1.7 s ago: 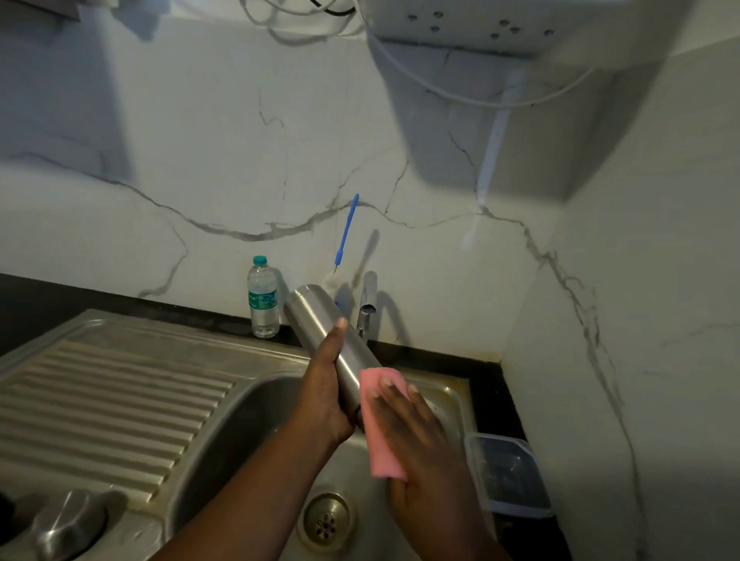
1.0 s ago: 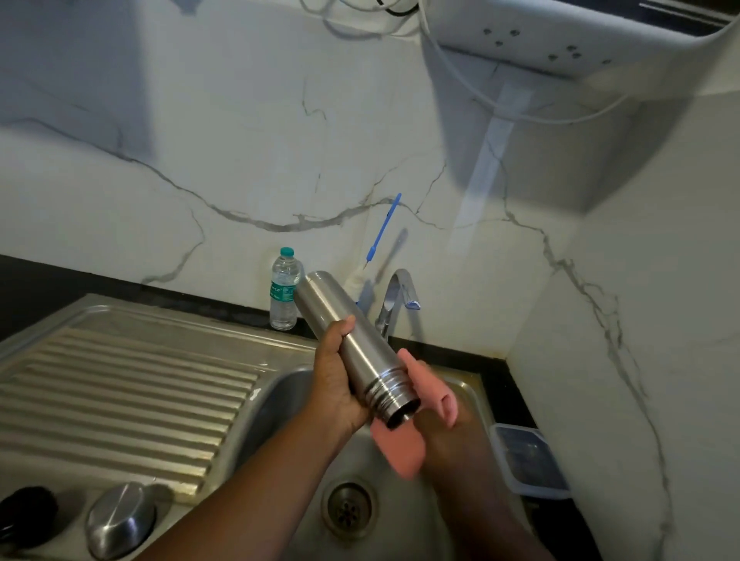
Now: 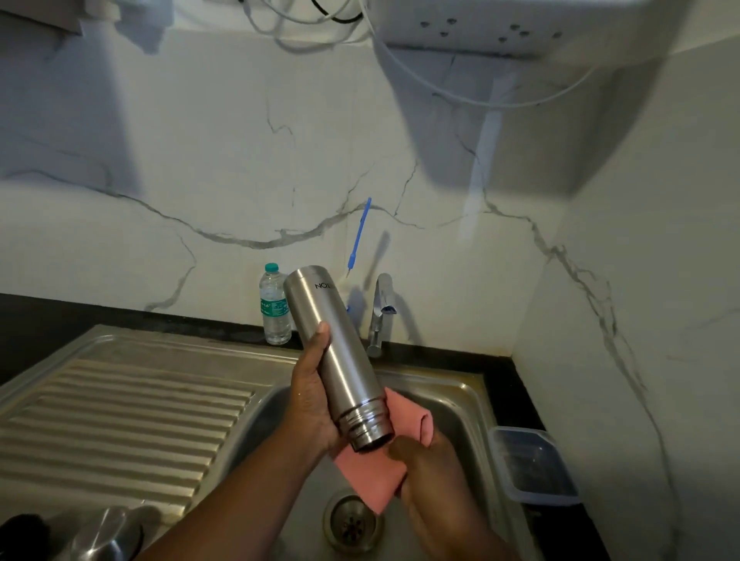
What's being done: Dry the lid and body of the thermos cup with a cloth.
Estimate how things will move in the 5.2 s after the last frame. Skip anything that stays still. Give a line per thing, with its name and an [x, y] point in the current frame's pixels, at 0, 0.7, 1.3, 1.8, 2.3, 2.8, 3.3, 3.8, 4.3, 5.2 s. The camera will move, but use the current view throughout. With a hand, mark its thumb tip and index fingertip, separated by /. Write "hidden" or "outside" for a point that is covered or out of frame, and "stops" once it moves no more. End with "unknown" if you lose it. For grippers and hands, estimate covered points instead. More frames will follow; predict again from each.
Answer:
stainless steel thermos body: [340, 356] [344, 340] [356, 423] [362, 426] [348, 404] [339, 386] [342, 390] [330, 406] [363, 405] [314, 397]
pink cloth: [384, 455] [427, 436] [381, 380] [378, 360] [361, 424] [345, 432] [341, 432] [350, 400] [374, 326] [341, 447]
left hand: [333, 328]/[351, 340] [330, 324]/[355, 325] [330, 332]/[383, 382] [343, 346]/[384, 380] [342, 344]/[380, 387] [340, 347]/[369, 381] [343, 359]/[362, 384] [337, 346]/[362, 375] [361, 345]/[381, 378] [303, 351]/[338, 376]
right hand: [388, 452]/[379, 407] [442, 447]/[419, 416] [402, 431]/[361, 362] [395, 400]/[360, 350] [382, 509]/[341, 412] [358, 492]/[322, 438] [349, 491]/[312, 435] [358, 473]/[325, 392] [395, 343]/[367, 291] [355, 497]/[315, 431]

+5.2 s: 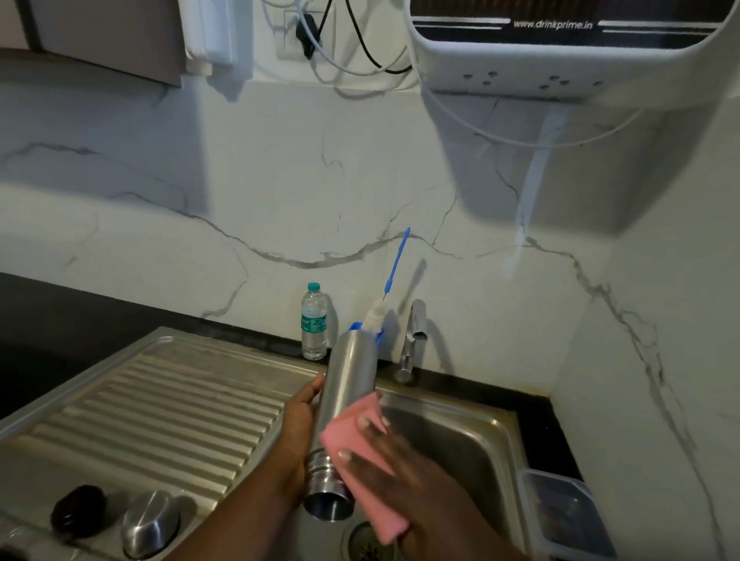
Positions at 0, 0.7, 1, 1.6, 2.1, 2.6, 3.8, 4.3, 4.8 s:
stainless steel thermos body: [342, 411] [333, 387] [349, 420] [394, 453] [391, 433] [375, 430] [159, 391] [20, 407] [31, 423]
pink cloth: [363, 460] [316, 424] [353, 355] [418, 394] [426, 402] [387, 411] [271, 435] [107, 446] [42, 450]
left hand: [335, 366]/[366, 394] [313, 340]/[348, 370] [337, 363]/[379, 397] [389, 367]/[434, 413] [426, 470]/[411, 404] [392, 455]/[379, 394] [171, 405]/[128, 356] [9, 412]/outside outside
right hand: [373, 512]/[340, 440] [337, 471]/[283, 408] [346, 409]/[341, 339] [422, 445]/[398, 386] [423, 419]/[413, 366] [359, 440]/[377, 367] [293, 460]/[248, 416] [139, 465]/[93, 419] [70, 462]/[22, 422]

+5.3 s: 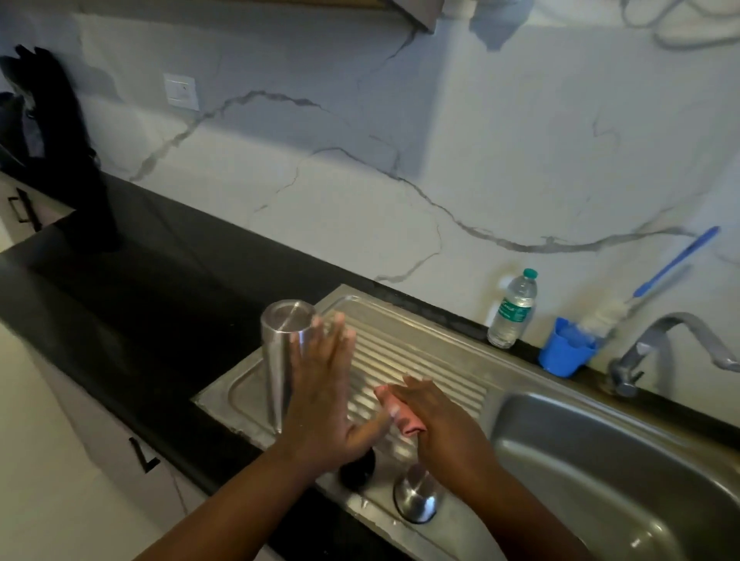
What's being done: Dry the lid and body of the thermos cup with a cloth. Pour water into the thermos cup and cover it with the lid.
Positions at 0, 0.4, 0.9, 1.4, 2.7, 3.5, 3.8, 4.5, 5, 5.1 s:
pink cloth: [399, 409] [645, 492] outside outside hidden hidden hidden hidden hidden hidden
clear plastic water bottle with green label: [513, 310] [513, 310] [513, 310] [513, 310] [513, 310] [518, 309] [504, 316] [428, 334] [395, 340] [395, 340]
teal bottle cap: [530, 274] [530, 274] [530, 274] [530, 274] [530, 274] [541, 279] [529, 273] [488, 318] [407, 408] [404, 413]
left hand: [394, 403]/[346, 317] [679, 530]/[642, 419] outside outside/[725, 495] [538, 325]/[502, 271] [540, 316]/[520, 300] [526, 322]/[511, 298] [455, 331]/[429, 307] [424, 336]/[392, 310] [424, 336]/[391, 309]
right hand: [412, 426]/[384, 380] [656, 496]/[629, 446] outside outside [548, 289]/[548, 286] [536, 277]/[532, 278] [524, 272]/[513, 253] [478, 335]/[480, 318] [398, 415]/[404, 399] [393, 415]/[407, 382]

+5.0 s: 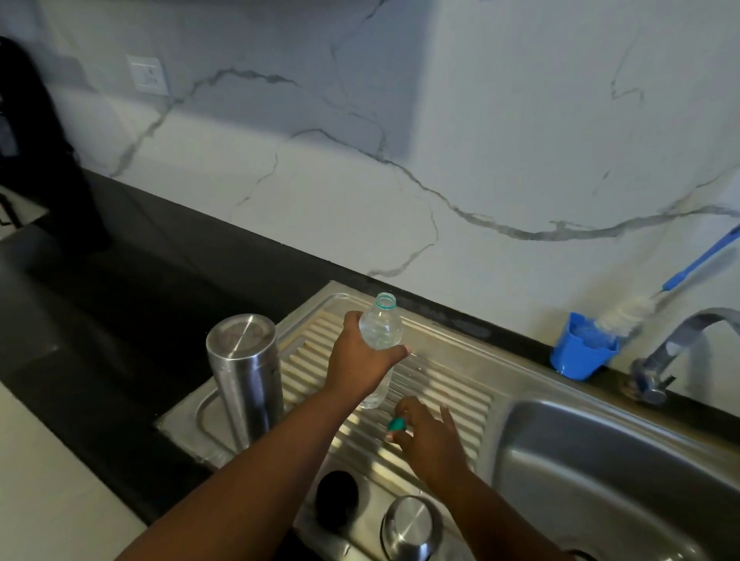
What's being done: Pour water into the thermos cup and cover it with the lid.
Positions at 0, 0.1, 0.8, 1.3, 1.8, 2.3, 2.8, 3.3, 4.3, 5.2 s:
stainless steel thermos body: [247, 382] [247, 382] [247, 382] [244, 371] [459, 336] outside outside outside [717, 507] outside
clear plastic water bottle with green label: [378, 350] [377, 351] [439, 374] [481, 403] [720, 448] outside outside outside outside outside
left hand: [410, 346]/[373, 316] [411, 346]/[373, 315] [462, 416]/[430, 323] [256, 407]/[273, 372] [477, 375]/[464, 309] outside outside outside outside/[704, 457] outside
right hand: [385, 434]/[392, 414] [379, 434]/[396, 394] [410, 385]/[432, 342] [450, 415]/[482, 357] [663, 458]/[710, 391] outside outside outside outside outside

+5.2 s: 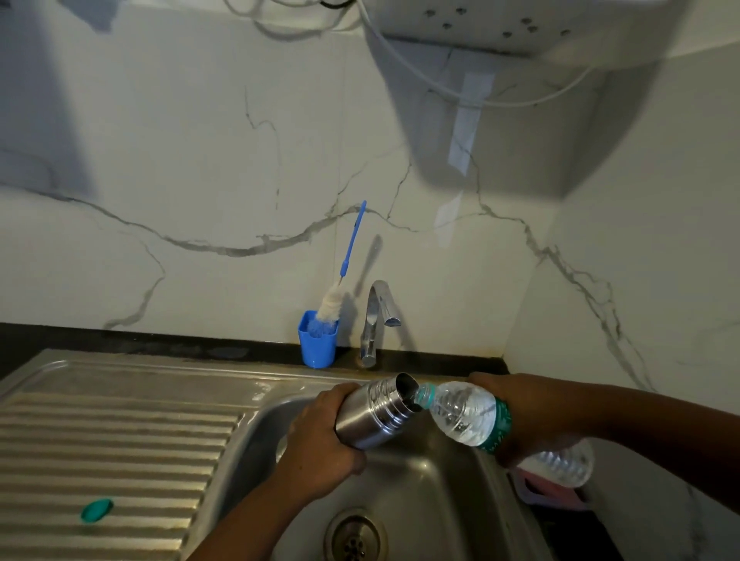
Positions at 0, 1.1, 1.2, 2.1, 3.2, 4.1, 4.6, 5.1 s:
stainless steel thermos body: [356, 420] [349, 445] [349, 447] [335, 465] [327, 474] stops
clear plastic water bottle with green label: [499, 428] [503, 450] [504, 453] [484, 464] [477, 470] stops
left hand: [369, 467]/[365, 387] [360, 497]/[358, 409] [360, 502]/[360, 411] [348, 514]/[344, 426] [341, 524]/[334, 433] [338, 522]/[333, 436] stops
right hand: [497, 466]/[458, 399] [497, 489]/[452, 410] [499, 490]/[454, 413] [479, 499]/[444, 434] [473, 509]/[433, 439] stops

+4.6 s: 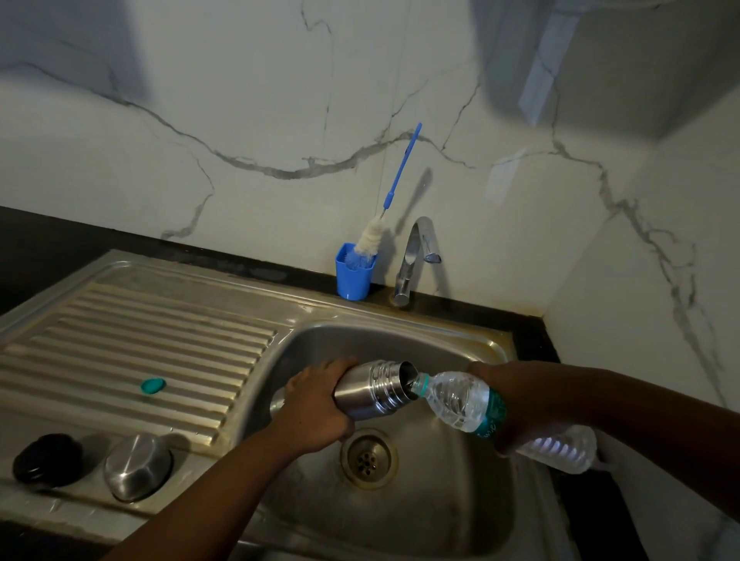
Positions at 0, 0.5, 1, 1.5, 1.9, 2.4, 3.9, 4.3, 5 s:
right hand: [493, 450]/[458, 378] [492, 447]/[458, 378] [493, 446]/[461, 384] [494, 450]/[456, 380] [498, 453]/[460, 386] [493, 454]/[463, 405] stops

